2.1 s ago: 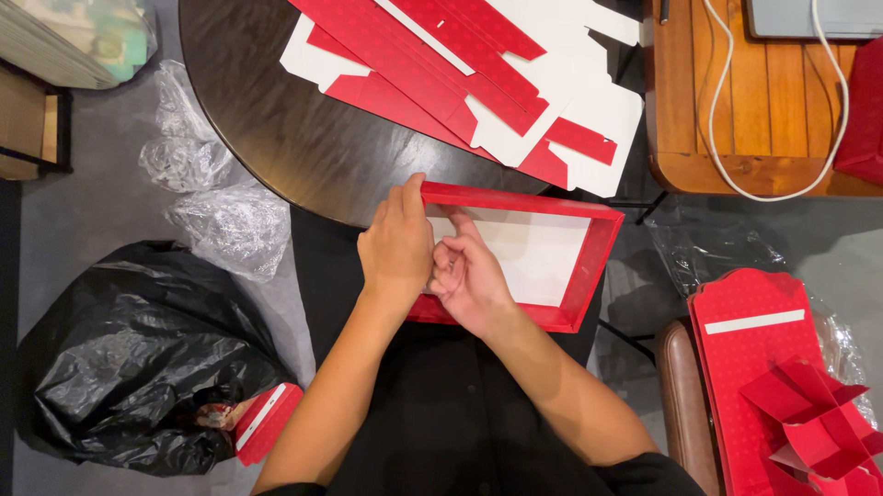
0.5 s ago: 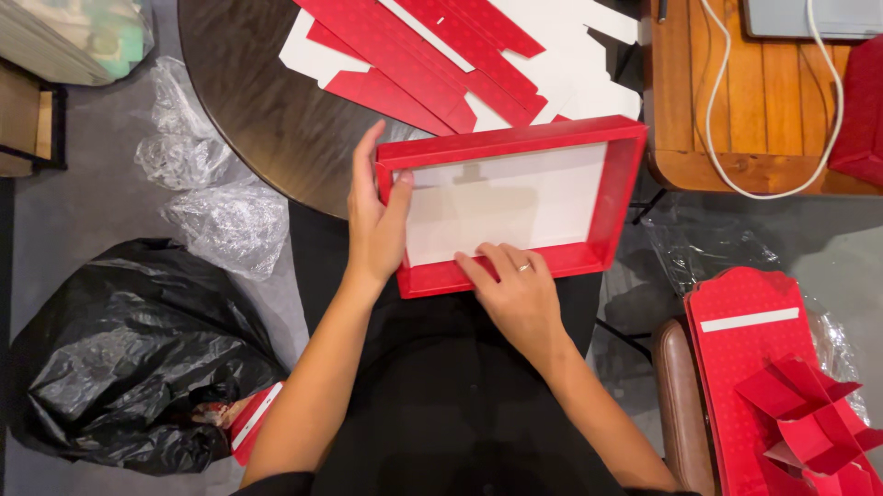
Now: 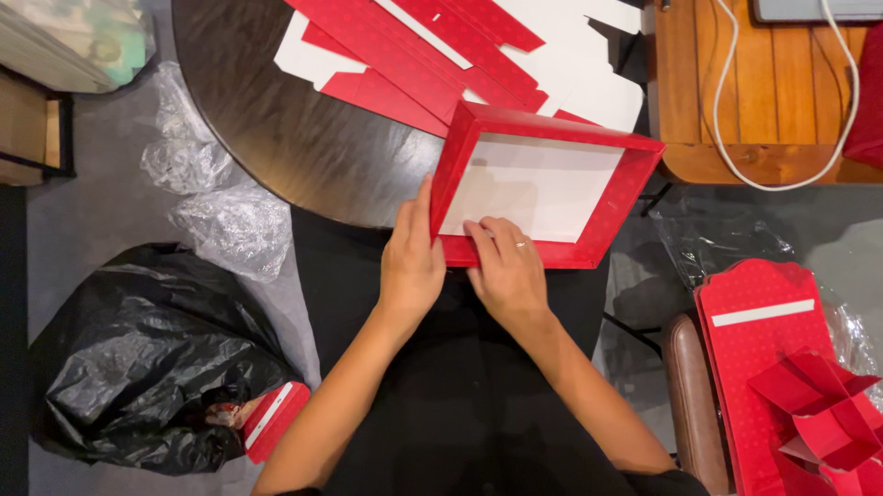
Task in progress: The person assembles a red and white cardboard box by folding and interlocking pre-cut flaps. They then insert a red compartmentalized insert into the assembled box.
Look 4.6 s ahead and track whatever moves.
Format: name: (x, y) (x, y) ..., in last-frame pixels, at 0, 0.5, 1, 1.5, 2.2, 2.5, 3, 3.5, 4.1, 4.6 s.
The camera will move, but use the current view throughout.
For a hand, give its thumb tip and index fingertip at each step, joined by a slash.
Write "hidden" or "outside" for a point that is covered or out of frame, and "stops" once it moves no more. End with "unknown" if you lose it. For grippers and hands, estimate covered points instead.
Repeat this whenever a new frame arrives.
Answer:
red box tray with white bottom: (535, 187) (533, 208) (532, 216) (536, 218) (553, 228) (551, 227) (544, 206) (540, 214) (499, 231) (485, 251)
left hand: (432, 240)/(425, 175) (419, 246)/(420, 190) (424, 248)/(426, 198) (422, 251)/(424, 203) (427, 254)/(431, 206) (425, 251)/(428, 207) (444, 265)/(437, 215) (441, 274)/(428, 225) (380, 271)/(385, 231) (379, 281)/(375, 235)
right hand: (476, 264)/(470, 223) (444, 275)/(455, 234) (438, 278)/(452, 237) (436, 279)/(449, 237) (440, 283)/(448, 245) (441, 284)/(443, 251) (455, 279)/(453, 247) (458, 300)/(445, 263) (629, 272)/(649, 220) (628, 289)/(652, 229)

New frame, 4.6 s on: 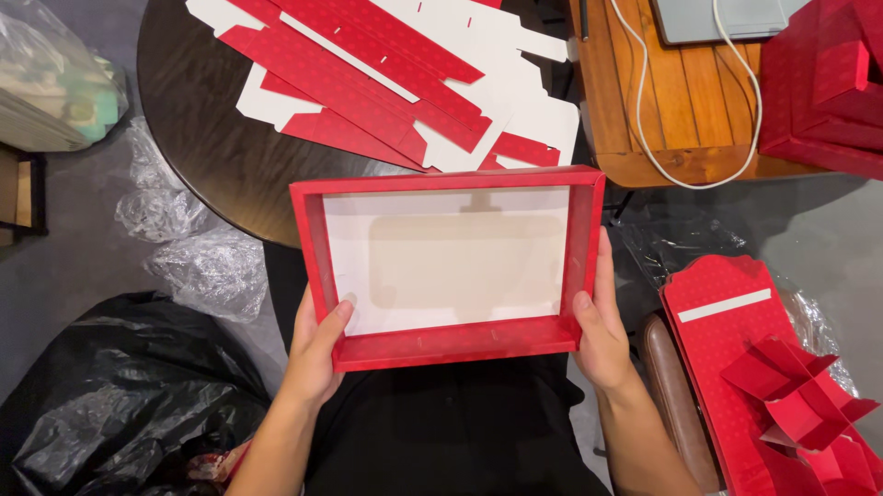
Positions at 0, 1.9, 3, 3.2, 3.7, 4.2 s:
red box tray with white bottom: (450, 267) (501, 278) (471, 229) (404, 198) (400, 179) (400, 179)
red folded compartment insert: (796, 393) (796, 393) (861, 355) (815, 353) (541, 244) (458, 214)
red slotted divider strip: hidden hidden hidden outside (596, 220) (443, 209)
left hand: (348, 304)/(343, 261) (418, 256)/(416, 215) (389, 188)/(383, 156) (308, 199)/(304, 164) (298, 227)/(280, 196) (315, 277)/(321, 251)
right hand: (580, 290)/(598, 233) (656, 359)/(663, 319) outside (860, 382)/(837, 364) (599, 265)/(610, 247) (514, 208)/(499, 195)

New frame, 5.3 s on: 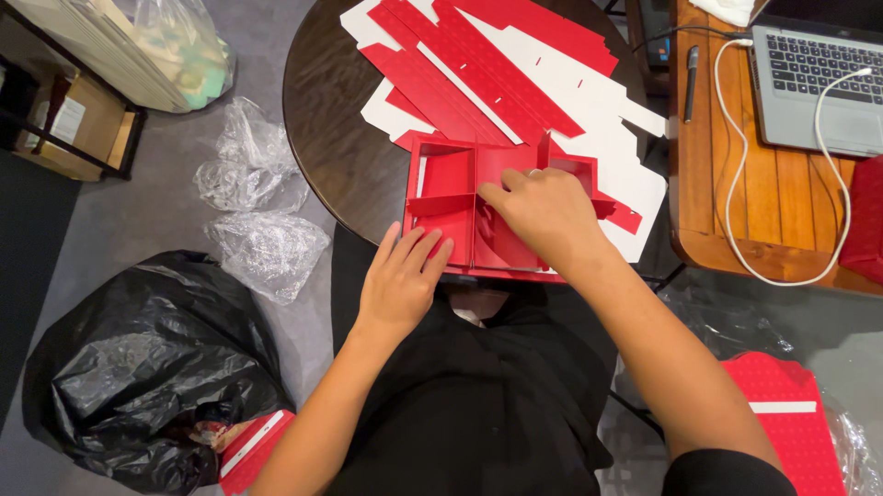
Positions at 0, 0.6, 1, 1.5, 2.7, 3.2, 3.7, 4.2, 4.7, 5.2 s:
red slotted divider strip: (476, 204) (489, 199) (495, 202) (500, 195) (499, 211) (501, 211) (502, 205) (549, 88) (539, 119) (551, 141)
left hand: (432, 266)/(446, 240) (456, 264)/(472, 248) (465, 273)/(470, 251) (444, 240)/(456, 195) (436, 255)/(451, 217) (466, 279)/(451, 225) (466, 252)/(460, 210) (470, 260)/(463, 209) stops
right hand: (512, 204)/(499, 192) (534, 204)/(533, 187) (521, 267)/(539, 221) (539, 257)/(537, 211) (541, 263)/(542, 228) (547, 263)/(545, 228) (562, 281)/(554, 237) (583, 142)/(582, 133) (597, 150)/(595, 120) (555, 270)/(540, 223)

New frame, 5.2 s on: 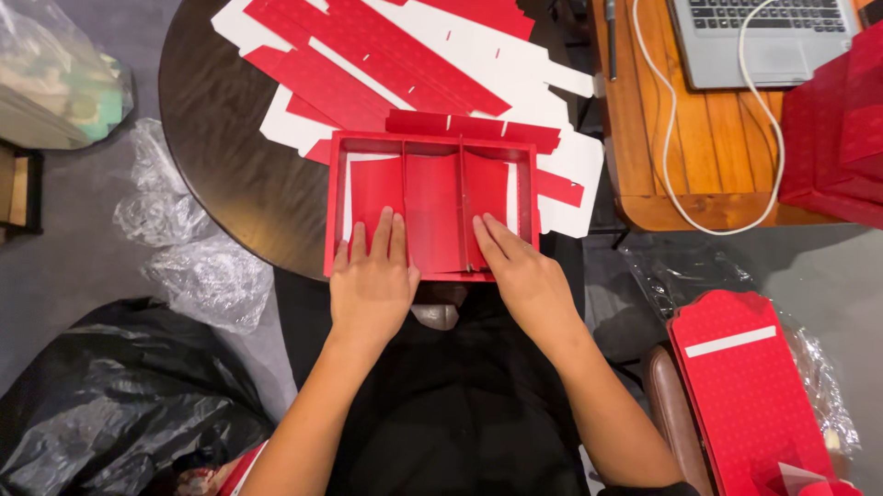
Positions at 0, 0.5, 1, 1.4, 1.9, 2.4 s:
left hand: (411, 268)/(393, 216) (405, 259)/(391, 216) (406, 261)/(407, 201) (409, 258)/(418, 203) (404, 279)/(421, 207) (384, 257)/(405, 209)
right hand: (505, 262)/(480, 217) (486, 270)/(447, 229) (450, 277)/(440, 233) (437, 282)/(427, 234) stops

